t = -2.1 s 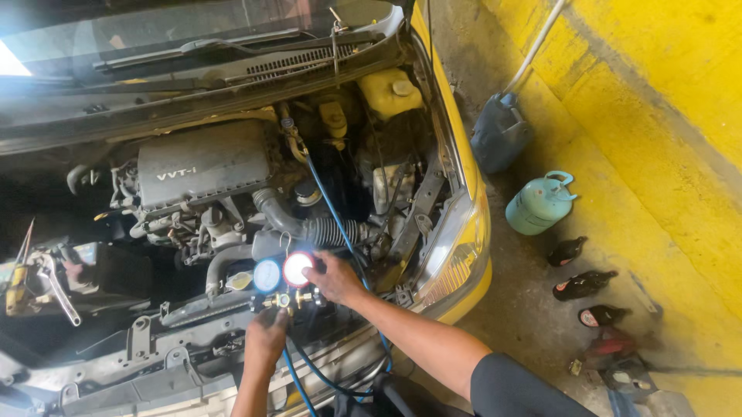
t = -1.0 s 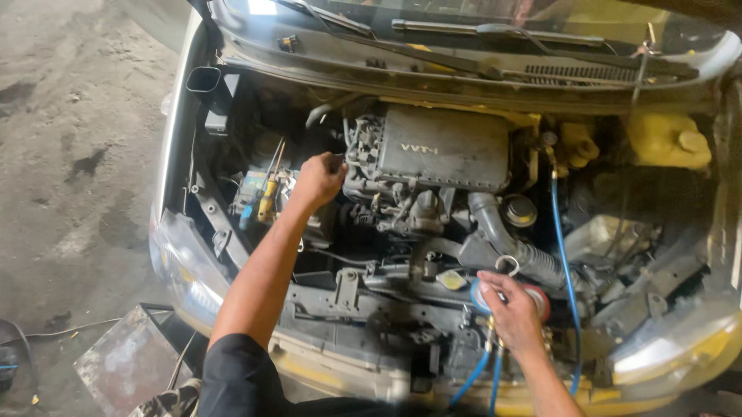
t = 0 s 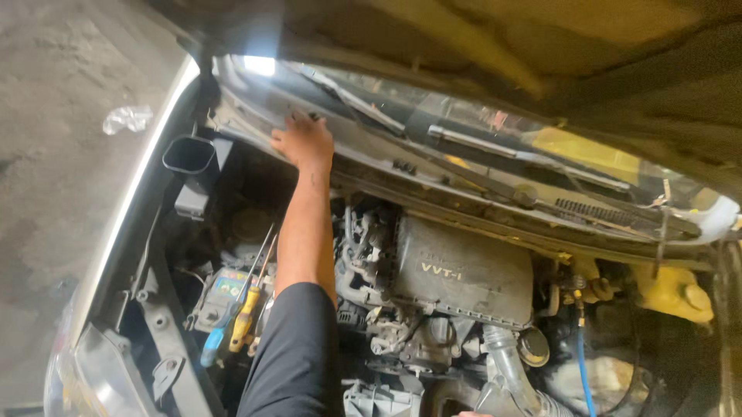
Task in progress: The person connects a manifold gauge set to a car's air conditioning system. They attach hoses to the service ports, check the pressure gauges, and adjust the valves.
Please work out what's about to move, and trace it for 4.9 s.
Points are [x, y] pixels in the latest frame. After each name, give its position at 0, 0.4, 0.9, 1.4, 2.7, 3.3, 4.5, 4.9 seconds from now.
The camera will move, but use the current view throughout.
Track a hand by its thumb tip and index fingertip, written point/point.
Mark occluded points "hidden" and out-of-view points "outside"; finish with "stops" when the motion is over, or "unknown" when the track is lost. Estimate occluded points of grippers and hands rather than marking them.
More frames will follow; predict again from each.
metal quick coupler: [304, 116] [377, 243] outside outside outside hidden hidden hidden
left hand: [319, 119]/[295, 116] [379, 238]/[365, 228] outside outside outside outside outside unknown
right hand: [439, 412]/[433, 402] outside outside outside outside outside unknown

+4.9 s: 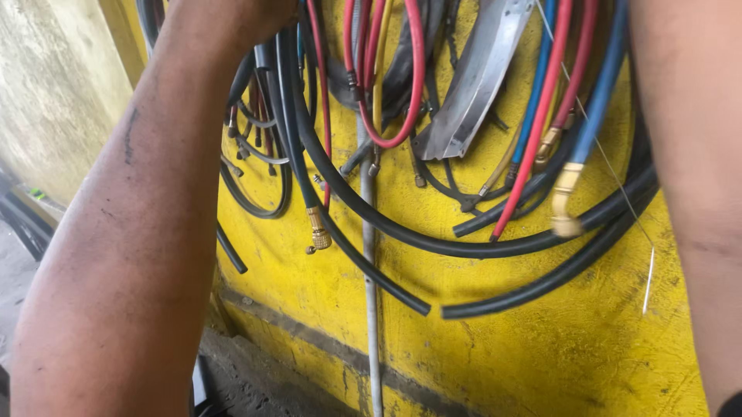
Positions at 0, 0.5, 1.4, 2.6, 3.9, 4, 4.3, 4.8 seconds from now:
loose blue hose with brass ends: [559, 161] [508, 227] outside outside hidden hidden hidden hidden

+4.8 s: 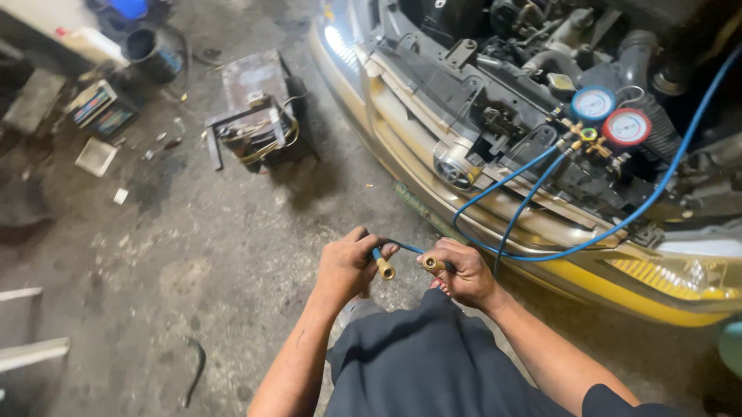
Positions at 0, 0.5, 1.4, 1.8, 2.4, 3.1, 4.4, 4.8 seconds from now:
metal quick coupler: hidden hidden [462, 251] [471, 278] [432, 245] [540, 258] [515, 253] [496, 251]
loose blue hose with brass ends: [405, 246] [412, 219] [486, 309] [496, 320] [686, 349] [507, 302] [501, 318] [495, 317]
left hand: [395, 253]/[387, 246] [412, 229]/[414, 218] [481, 222]/[475, 244] [501, 261]/[497, 269] [460, 250]/[459, 247] [531, 276]/[535, 248] [493, 257]/[524, 250] [498, 248]/[527, 249]
right hand: [426, 269]/[421, 263] [417, 245]/[415, 229] [517, 280]/[539, 257] [525, 299]/[544, 278] outside [531, 296]/[545, 288] [521, 273]/[520, 262] [510, 270]/[512, 258]

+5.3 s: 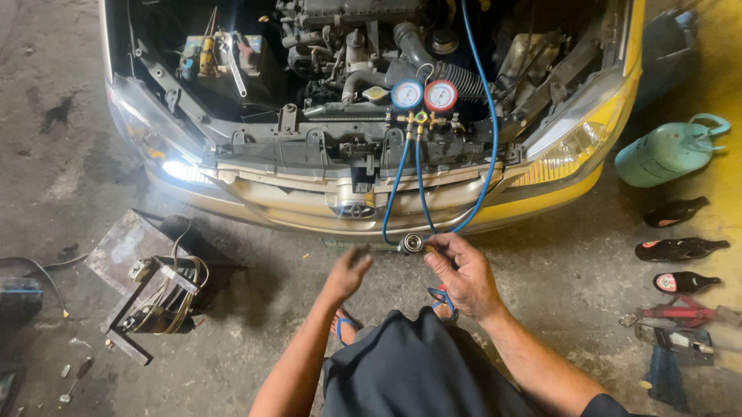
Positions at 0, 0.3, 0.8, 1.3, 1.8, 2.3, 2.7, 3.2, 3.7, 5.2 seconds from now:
metal quick coupler: [413, 243] [415, 238] [403, 240] [411, 245] [414, 235] [412, 242] [398, 251] [397, 274] [476, 223] [560, 173]
loose blue hose with brass ends: [446, 301] [441, 279] [434, 292] [443, 297] [444, 285] [434, 293] [420, 253] [405, 282] [403, 309] [499, 213]
left hand: [371, 266]/[368, 255] [360, 331]/[350, 330] [395, 234]/[405, 229] [410, 231]/[415, 223] [403, 216]/[411, 208] [408, 259]/[426, 242] [398, 235]/[390, 235] [394, 252]/[403, 248] [425, 256]/[424, 268] [538, 171]/[539, 170]
right hand: [429, 256]/[425, 243] [431, 252]/[429, 239] [420, 248]/[417, 241] [429, 249]/[426, 247] [429, 244]/[426, 238] [436, 251]/[421, 252] [412, 261]/[414, 252] [398, 282]/[390, 275] [463, 254]/[468, 226] [554, 238]/[545, 250]

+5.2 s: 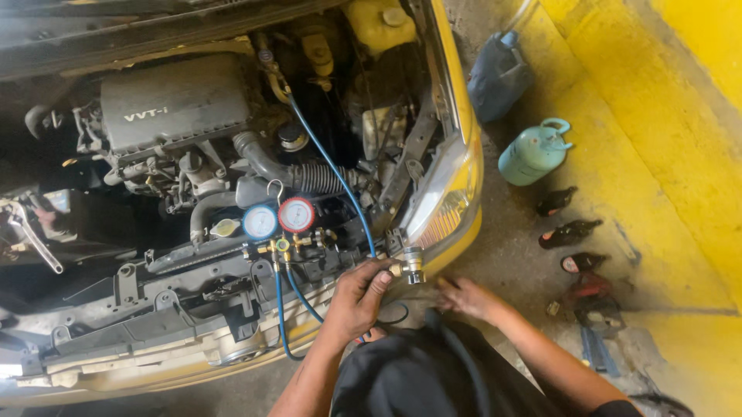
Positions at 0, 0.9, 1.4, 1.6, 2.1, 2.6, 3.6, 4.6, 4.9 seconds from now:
metal quick coupler: [412, 265] [401, 220] [384, 225] [385, 225] [387, 222] [377, 224] [405, 227] [384, 202] [370, 207]
loose blue hose with brass ends: [364, 334] [392, 227] [375, 235] [377, 237] [380, 236] [374, 237] [402, 238] [377, 217] [369, 220]
left hand: [389, 273]/[393, 264] [390, 232]/[383, 225] [378, 241]/[370, 232] [378, 243]/[371, 232] [384, 243]/[374, 233] [377, 244]/[367, 236] [404, 246]/[396, 236] [380, 226]/[371, 218] [371, 229]/[364, 222]
right hand: [444, 293]/[442, 301] [419, 233]/[404, 234] [401, 237]/[388, 241] [409, 230]/[391, 237] [409, 224]/[389, 234] [400, 224]/[388, 231] [418, 237]/[405, 240] [399, 193]/[402, 224] [380, 214]/[383, 227]

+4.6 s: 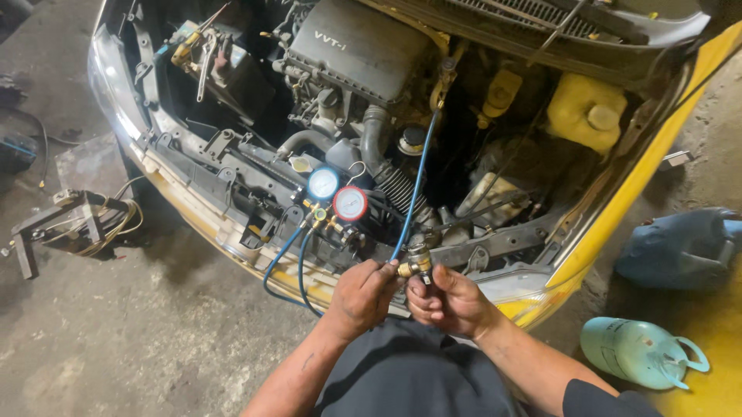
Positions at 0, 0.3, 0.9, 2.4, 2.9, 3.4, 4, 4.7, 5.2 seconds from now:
metal quick coupler: [421, 262] [412, 253] [641, 102] hidden hidden hidden hidden hidden hidden
loose blue hose with brass ends: [402, 270] [397, 265] [460, 205] [447, 201] [442, 215] [454, 227] [461, 219] [474, 214] [469, 216]
left hand: [400, 279]/[394, 267] [394, 274]/[390, 263] [399, 281]/[396, 273] [453, 192]/[446, 177] [440, 211]/[439, 198] [452, 228]/[447, 210] [452, 201]/[454, 186] [457, 197]/[460, 183] [450, 199]/[453, 185]
right hand: [442, 266]/[422, 293] [417, 266]/[413, 278] [623, 95]/[612, 88] [433, 233]/[439, 236] [434, 235]/[439, 237] [427, 223]/[432, 225] stops

